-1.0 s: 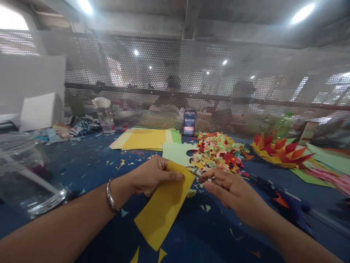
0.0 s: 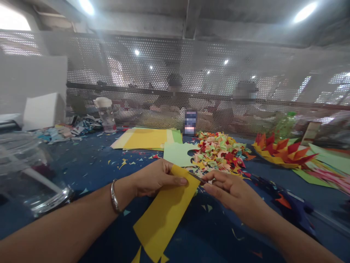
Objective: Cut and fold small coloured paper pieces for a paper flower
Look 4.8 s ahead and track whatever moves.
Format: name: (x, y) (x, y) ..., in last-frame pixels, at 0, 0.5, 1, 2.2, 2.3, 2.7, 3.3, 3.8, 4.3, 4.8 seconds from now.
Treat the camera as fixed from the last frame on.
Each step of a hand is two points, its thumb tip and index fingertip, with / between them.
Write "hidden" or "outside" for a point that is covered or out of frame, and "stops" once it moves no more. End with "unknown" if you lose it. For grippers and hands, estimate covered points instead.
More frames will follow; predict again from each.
yellow paper strip: (166, 211) (166, 213) (167, 211) (167, 218) (167, 218) (168, 217) (169, 220) stops

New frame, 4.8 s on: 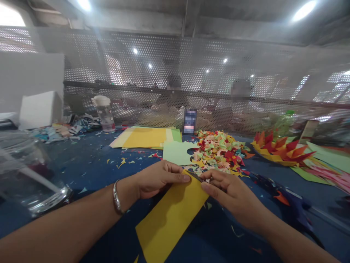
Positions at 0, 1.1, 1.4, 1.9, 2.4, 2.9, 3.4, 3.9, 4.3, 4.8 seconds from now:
yellow paper strip: (171, 217) (146, 182) (133, 188) stops
small metal scissors: (200, 179) (204, 168) (207, 169) stops
larger yellow paper triangle: (136, 259) (136, 259) (136, 259) (136, 259) hidden hidden hidden hidden (171, 201) hidden
small yellow paper triangle: outside outside outside outside outside outside outside (176, 232) (180, 208) (180, 208)
left hand: (191, 180)/(191, 184) (168, 161)/(168, 165) (161, 159)/(163, 155) outside/(146, 260) unknown
right hand: (202, 184)/(200, 188) (208, 173)/(206, 174) (207, 174)/(209, 176) (208, 176)/(209, 176) stops

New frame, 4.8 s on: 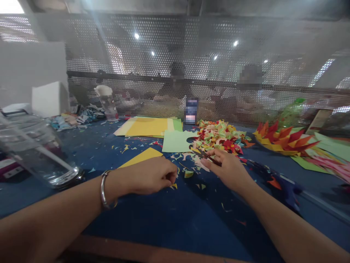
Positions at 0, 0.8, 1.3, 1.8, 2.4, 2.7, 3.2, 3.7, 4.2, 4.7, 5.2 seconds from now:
small metal scissors: (203, 155) (203, 155) (203, 155) (208, 148) (213, 148) (206, 159) (205, 161) hidden hidden hidden hidden
small folded green and yellow paper pieces: (189, 174) (189, 174) (189, 174) (189, 174) (189, 174) (189, 173) (189, 167) (194, 151) (193, 152) (194, 155) (195, 155)
left hand: (167, 183)/(169, 185) (169, 185)/(174, 182) (173, 185)/(172, 189) (181, 151)/(182, 152) (189, 152)/(191, 154) (189, 176)/(187, 168) (186, 163)/(185, 166) (191, 152)/(188, 155) (188, 151)/(186, 154) (192, 153)/(187, 156) (193, 153)/(187, 156)
right hand: (203, 160)/(206, 159) (203, 160)/(206, 160) (204, 160)/(206, 159) (207, 153)/(210, 152) (212, 151)/(214, 152) (208, 162)/(211, 162) (210, 165)/(215, 166) (194, 154)/(198, 153) (193, 156)/(193, 156) (195, 156)/(195, 159) (197, 155)/(197, 158)

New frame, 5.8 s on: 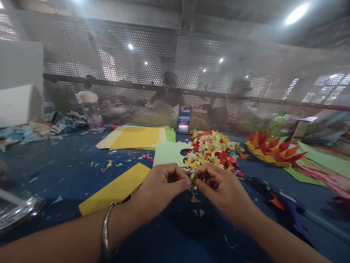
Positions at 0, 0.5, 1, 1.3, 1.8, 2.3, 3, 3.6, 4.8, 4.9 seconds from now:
small folded green and yellow paper pieces: (192, 178) (192, 181) (192, 181) (192, 181) (191, 182) (191, 183) (189, 180) (188, 184) stops
left hand: (193, 182)/(189, 184) (194, 188)/(189, 185) (193, 185)/(189, 183) (192, 182)/(189, 180) (190, 186)/(191, 181) (186, 184)/(187, 185) (185, 184)/(186, 185) (183, 186)/(187, 186) stops
right hand: (197, 180)/(196, 182) (197, 182)/(195, 185) (197, 183)/(195, 186) (196, 182)/(195, 185) (196, 186)/(194, 188) (196, 185)/(194, 189) (193, 184)/(193, 190) (194, 188)/(192, 192) stops

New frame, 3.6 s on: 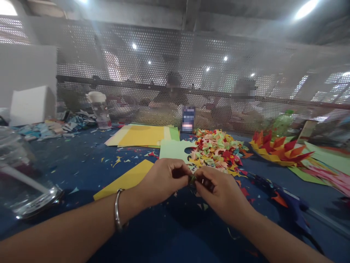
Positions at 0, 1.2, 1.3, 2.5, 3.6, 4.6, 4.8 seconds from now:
small folded green and yellow paper pieces: (192, 179) (193, 182) (193, 181) (188, 189) (194, 175) stops
left hand: (188, 180)/(192, 180) (189, 182)/(193, 181) (188, 182)/(191, 181) (187, 184)/(189, 180) (183, 172)/(188, 172) (184, 175)/(190, 175) (185, 175)/(190, 175)
right hand: (198, 183)/(197, 186) (201, 184)/(199, 186) (200, 184)/(197, 185) (196, 192)/(187, 182) (199, 181)/(195, 178) stops

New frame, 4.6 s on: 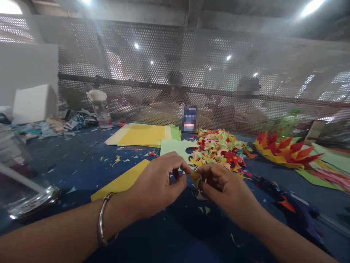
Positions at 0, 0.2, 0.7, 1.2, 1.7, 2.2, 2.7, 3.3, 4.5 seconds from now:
small folded green and yellow paper pieces: (195, 177) (195, 176) (196, 176) (195, 178) (196, 180) (196, 182) (195, 183) (196, 182) (195, 185)
left hand: (185, 176)/(191, 177) (185, 176)/(191, 176) (185, 176)/(190, 177) (189, 181)/(191, 182) (192, 182)/(193, 179) (191, 182)/(191, 181) (192, 184)/(191, 184) (193, 186)/(193, 182) (187, 186)/(190, 187)
right hand: (202, 185)/(197, 181) (202, 184)/(197, 180) (201, 182)/(197, 179) (201, 184)/(196, 180) (201, 185)/(195, 179) (201, 186)/(195, 183) (201, 189)/(193, 185) (200, 187)/(195, 184) (199, 190)/(193, 189)

